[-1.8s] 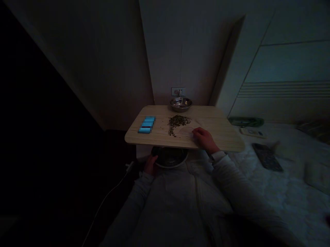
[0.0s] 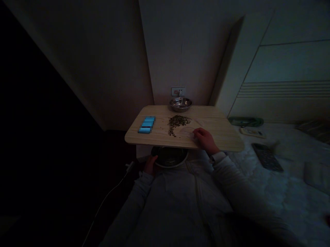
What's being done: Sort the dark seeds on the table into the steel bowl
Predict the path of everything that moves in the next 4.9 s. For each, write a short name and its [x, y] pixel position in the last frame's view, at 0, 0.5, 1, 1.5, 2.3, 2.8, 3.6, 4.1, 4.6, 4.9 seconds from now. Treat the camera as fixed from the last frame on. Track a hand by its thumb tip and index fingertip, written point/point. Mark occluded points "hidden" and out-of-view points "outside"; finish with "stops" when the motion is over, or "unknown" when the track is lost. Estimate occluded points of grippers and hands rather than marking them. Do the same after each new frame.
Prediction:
left hand: [158, 163]/[155, 157] [160, 160]/[156, 156] [160, 161]/[157, 156] [159, 159]/[155, 157] [157, 155]/[157, 154] [159, 160]/[155, 157] stops

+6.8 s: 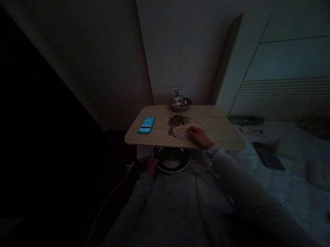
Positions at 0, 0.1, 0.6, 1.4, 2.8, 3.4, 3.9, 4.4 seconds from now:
clear plastic scraper: [181, 133] [181, 133] [180, 133] [181, 133] [187, 133] [202, 120] [184, 127] [178, 130]
right hand: [186, 131]/[186, 134] [187, 131]/[186, 134] [186, 132]/[184, 133] [187, 133]/[185, 134] [191, 134]/[192, 137] [206, 120]/[205, 122] [188, 126]/[186, 125] [184, 129]/[181, 128]

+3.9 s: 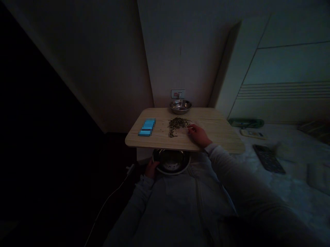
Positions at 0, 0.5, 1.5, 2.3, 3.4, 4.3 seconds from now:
clear plastic scraper: [184, 129] [178, 132] [176, 138] [174, 140] stops
right hand: [188, 129]/[186, 128] [184, 131]/[181, 130] [183, 137]/[180, 137] [181, 140]/[178, 139] [179, 139]/[176, 138] [177, 138]/[174, 137]

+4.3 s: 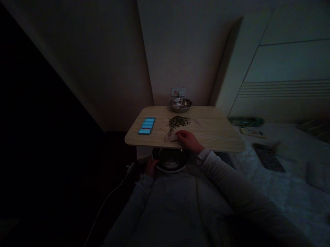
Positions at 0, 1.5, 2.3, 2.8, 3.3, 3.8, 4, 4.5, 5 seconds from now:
clear plastic scraper: [173, 137] [181, 137] [180, 138] [180, 139] [179, 140] [178, 142] [178, 142] [180, 136] [181, 138]
right hand: [177, 136]/[174, 136] [188, 134]/[185, 135] [188, 135]/[185, 136] [186, 135]/[184, 137] [185, 136]/[184, 139] [184, 138]/[184, 141] [184, 139]/[184, 142] [188, 135]/[186, 136] [187, 136]/[186, 137]

